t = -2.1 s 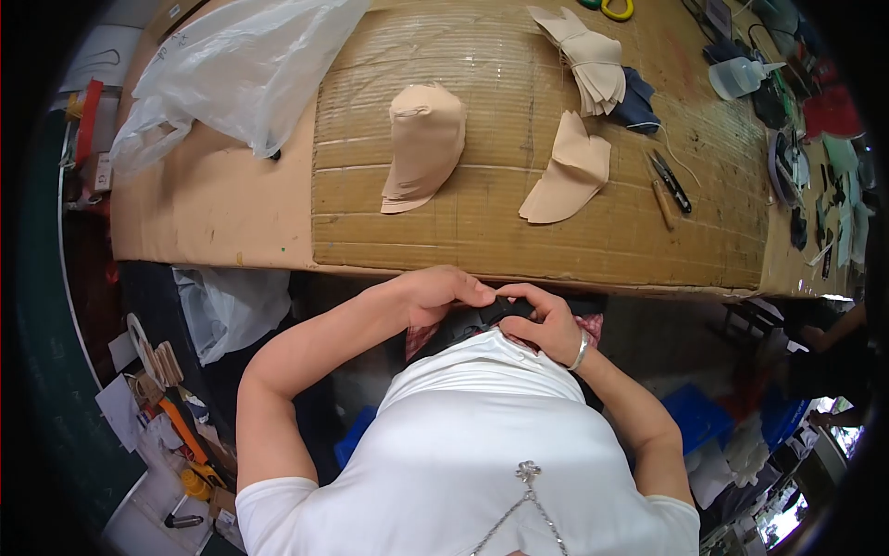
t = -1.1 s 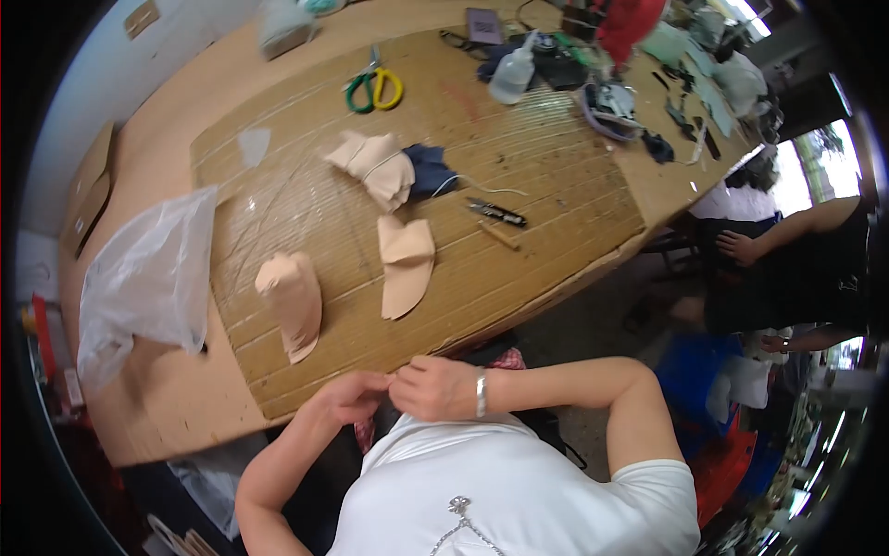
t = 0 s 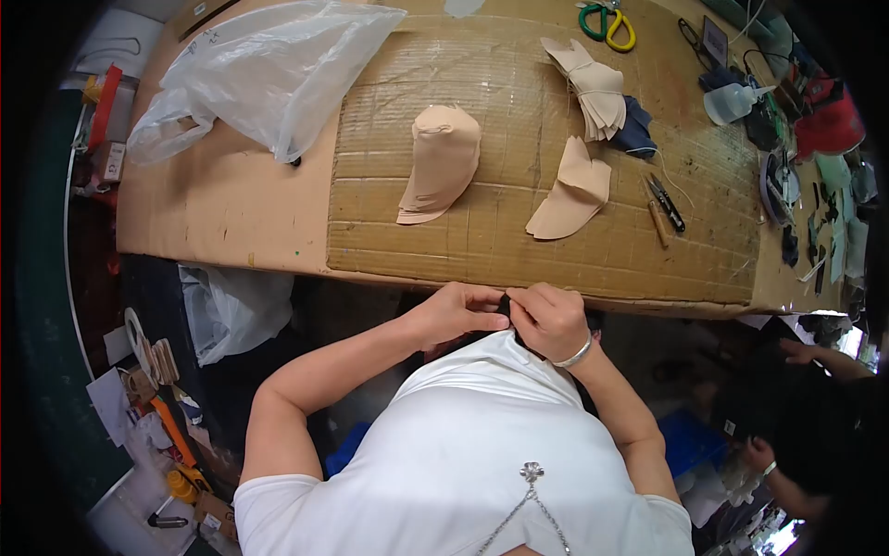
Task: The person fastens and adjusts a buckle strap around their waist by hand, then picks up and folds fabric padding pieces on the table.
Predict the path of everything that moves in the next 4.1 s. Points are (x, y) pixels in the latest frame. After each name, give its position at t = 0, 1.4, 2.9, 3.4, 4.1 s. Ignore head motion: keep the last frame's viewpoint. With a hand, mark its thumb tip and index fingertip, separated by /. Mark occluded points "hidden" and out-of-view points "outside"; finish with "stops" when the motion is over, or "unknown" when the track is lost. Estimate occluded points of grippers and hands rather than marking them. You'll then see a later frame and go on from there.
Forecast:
left hand: (507, 321)/(513, 311) (481, 312)/(489, 297) (512, 328)/(508, 316) (519, 328)/(514, 319) (536, 346)/(536, 334)
right hand: (515, 303)/(514, 297) (513, 311)/(506, 298) (526, 315)/(520, 305) (557, 336)/(555, 323) (606, 316)/(628, 306)

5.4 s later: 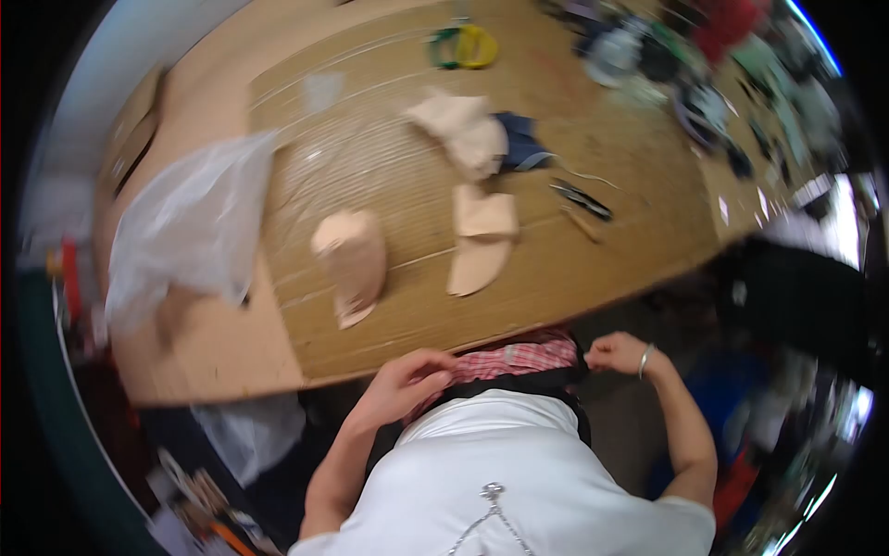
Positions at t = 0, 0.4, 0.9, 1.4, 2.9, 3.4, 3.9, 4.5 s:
beige fabric padding piece: (482, 239) (482, 239) (482, 239) (482, 239) (481, 229) (487, 237) (483, 245) (494, 275)
wooden-handled awl: (579, 222) (579, 222) (579, 222) (579, 222) (579, 222) (579, 222) (579, 222) (553, 202)
left hand: (447, 379)/(453, 367) (441, 402)/(449, 382) (451, 415)/(463, 386) (445, 404)/(459, 383) (465, 237)/(446, 213) (468, 243)/(451, 211) (462, 218)/(462, 207) (472, 283)/(474, 269)
right hand: (586, 359)/(592, 366) (591, 379)/(588, 377) (576, 415)/(580, 402) (567, 390)/(569, 386) (503, 218)/(508, 205) (500, 224)/(505, 218) (482, 209)/(485, 203) (486, 193)/(493, 191)

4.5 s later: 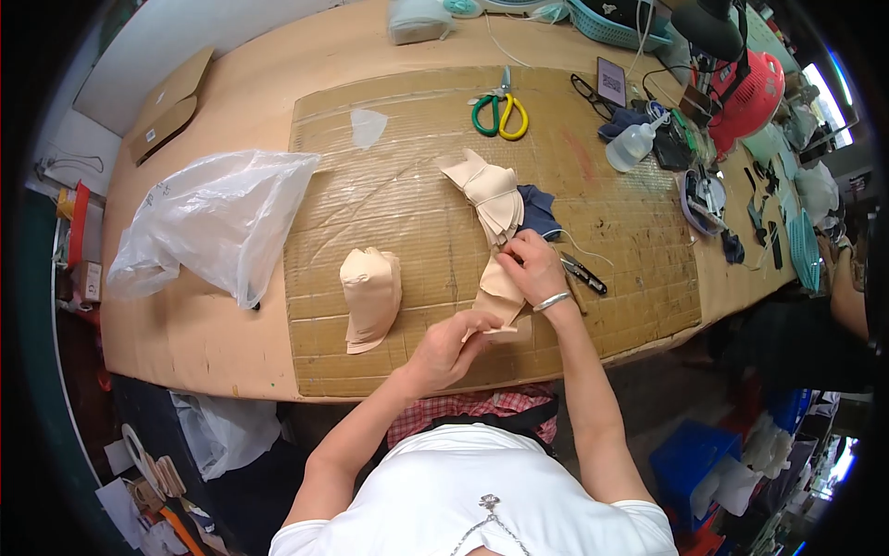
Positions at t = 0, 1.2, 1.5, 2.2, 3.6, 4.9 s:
beige fabric padding piece: (497, 331) (470, 340) (483, 340) (486, 352) (476, 332) (474, 321)
wooden-handled awl: (558, 272) (511, 318) (520, 323) (520, 326) (500, 336) (487, 329)
left hand: (481, 336)/(486, 324) (479, 325)/(467, 287) (483, 359)/(480, 303) (468, 362)/(480, 337) (469, 343)/(471, 333) (466, 336)/(461, 306)
right hand: (503, 258)/(509, 257) (495, 326)/(491, 328) (505, 325)/(501, 322) (488, 328)/(488, 327) (502, 340)/(502, 332) (486, 330)/(487, 323)

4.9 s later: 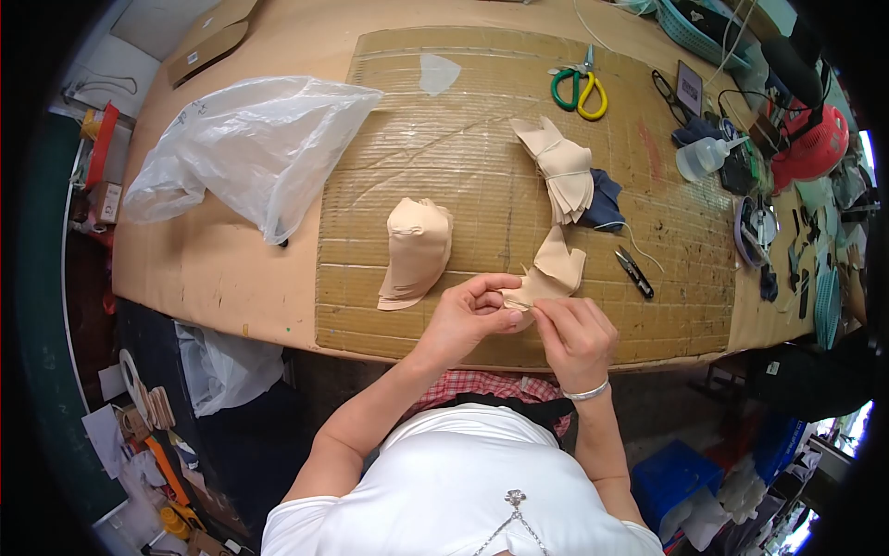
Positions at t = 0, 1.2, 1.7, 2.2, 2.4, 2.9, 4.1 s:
beige fabric padding piece: (522, 299) (527, 298) (525, 299) (524, 282) (524, 280) (525, 279) (512, 261)
wooden-handled awl: (533, 310) hidden (538, 309) (534, 308) (536, 307) (539, 307) (520, 288)
left hand: (519, 315)/(517, 281) (517, 311)/(517, 281) (522, 313)/(521, 281) (516, 300)/(508, 264) (517, 298)/(502, 260) (517, 298)/(506, 263) (504, 284)/(494, 273)

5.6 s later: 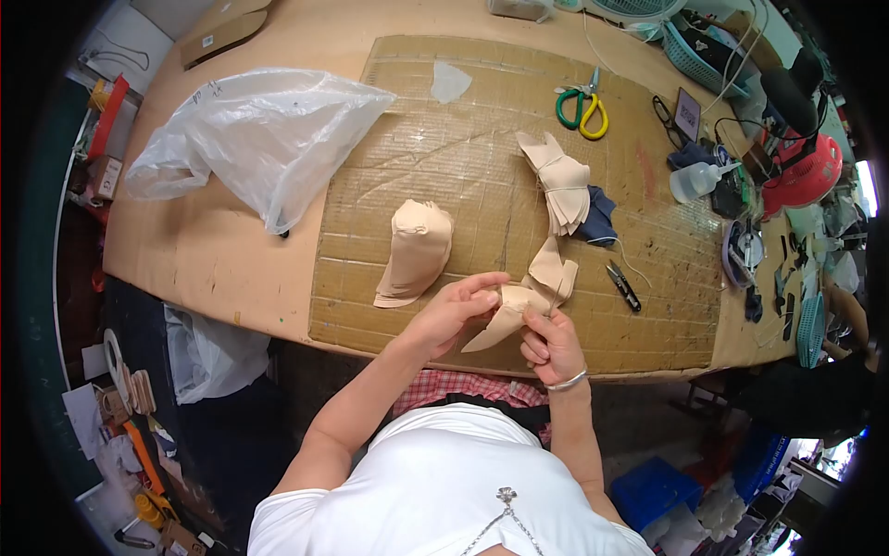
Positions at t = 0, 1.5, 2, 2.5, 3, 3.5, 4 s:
beige fabric padding piece: (507, 313) (424, 238) (417, 251) stops
beige fabric padding piece: (551, 271) (537, 286) (538, 283) (525, 279) (518, 309) (524, 314) (510, 309)
wooden-handled awl: hidden (571, 261) (569, 263) (568, 279) (564, 302) (569, 304) (549, 303)
left hand: (502, 297)/(508, 278) (421, 247)/(415, 223) (526, 296)/(526, 268) (521, 290)/(519, 285) (525, 313)/(523, 279) (507, 329)/(524, 289) (505, 326)/(518, 302)
right hand: (532, 311)/(525, 306) (560, 266)/(565, 252) (555, 275)/(561, 272) (554, 269)/(552, 269) (540, 300)/(531, 301) (542, 296)/(538, 299) (526, 300)/(526, 297)

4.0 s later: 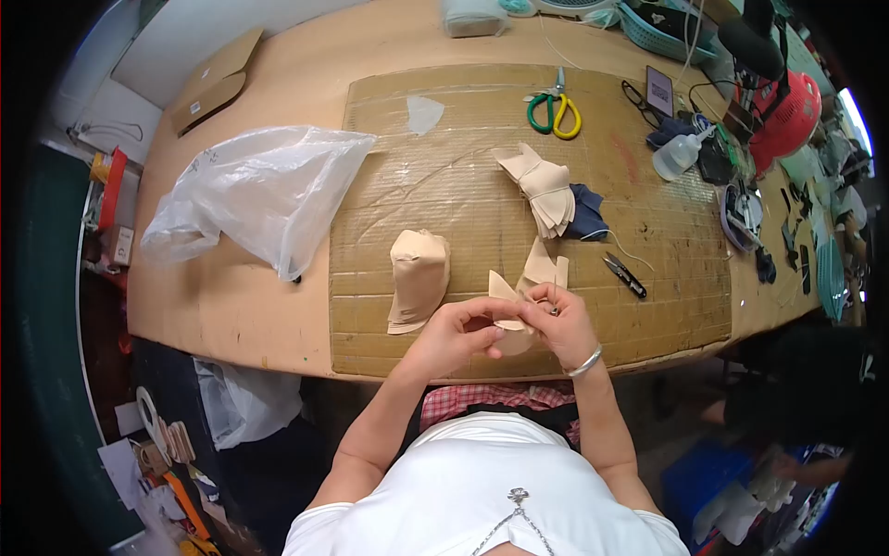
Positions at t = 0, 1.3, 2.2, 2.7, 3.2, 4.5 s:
beige fabric padding piece: (510, 317) (501, 299) (500, 300) (499, 295) (492, 284) (520, 284)
wooden-handled awl: (545, 304) (520, 314) (518, 312) (510, 314) (527, 308) (555, 293)
left hand: (504, 332)/(514, 309) (501, 317)/(503, 299) (501, 316)/(502, 297) (504, 317)/(505, 297) (507, 304)/(496, 275) (509, 300)/(495, 266)
right hand: (522, 305)/(522, 303) (532, 320)/(540, 317) (531, 318)/(536, 315) (526, 316)/(530, 314) (521, 308)/(530, 308) (559, 283)/(555, 284)

